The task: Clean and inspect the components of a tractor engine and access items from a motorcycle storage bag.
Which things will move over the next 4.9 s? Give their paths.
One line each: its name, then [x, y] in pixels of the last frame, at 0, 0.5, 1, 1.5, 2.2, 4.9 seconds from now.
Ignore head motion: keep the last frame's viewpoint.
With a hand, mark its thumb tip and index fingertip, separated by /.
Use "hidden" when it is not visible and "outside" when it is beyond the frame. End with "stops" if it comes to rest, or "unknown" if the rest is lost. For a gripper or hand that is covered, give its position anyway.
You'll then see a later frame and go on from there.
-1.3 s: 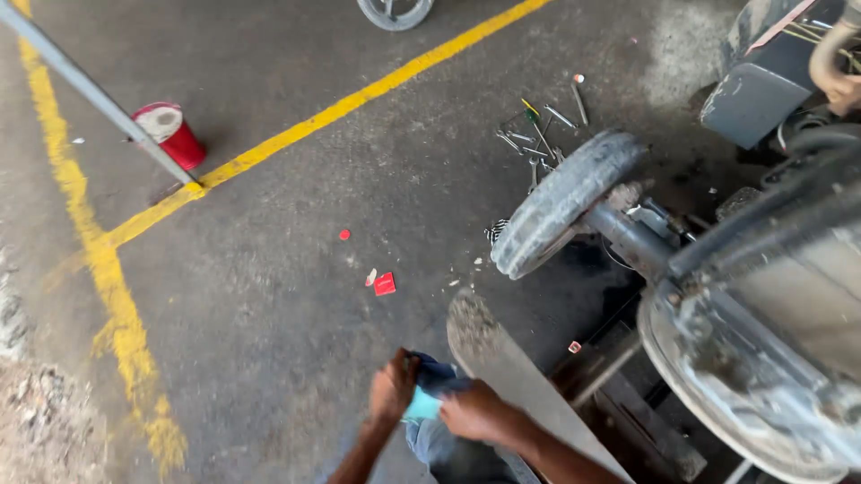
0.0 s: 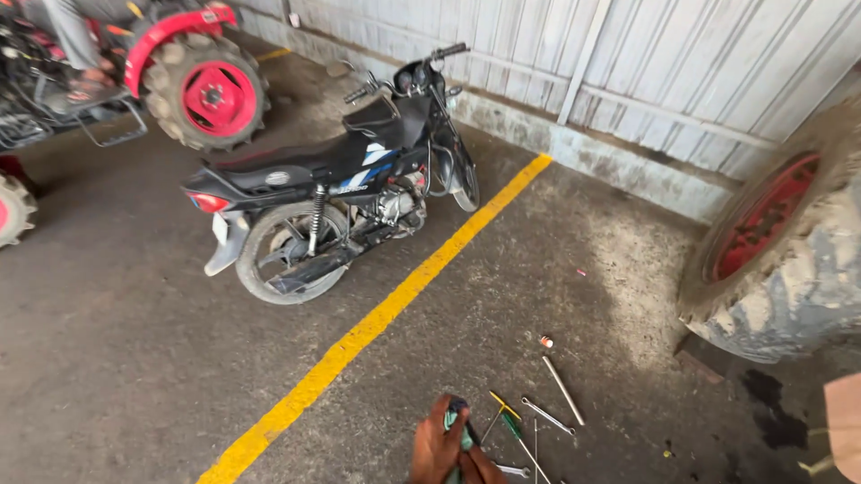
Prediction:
teal and dark blue rag: [457, 423] [486, 261] [579, 154] [581, 91] [550, 25] hidden
left hand: [465, 414]/[459, 412] [489, 248]/[494, 252] [586, 147]/[579, 152] [580, 86]/[581, 88] [549, 27]/[549, 21] unknown
right hand: [464, 446]/[461, 424] [492, 261]/[487, 267] [582, 163]/[576, 165] [602, 62]/[596, 64] [554, 17]/[548, 21] [291, 5]/[289, 8]

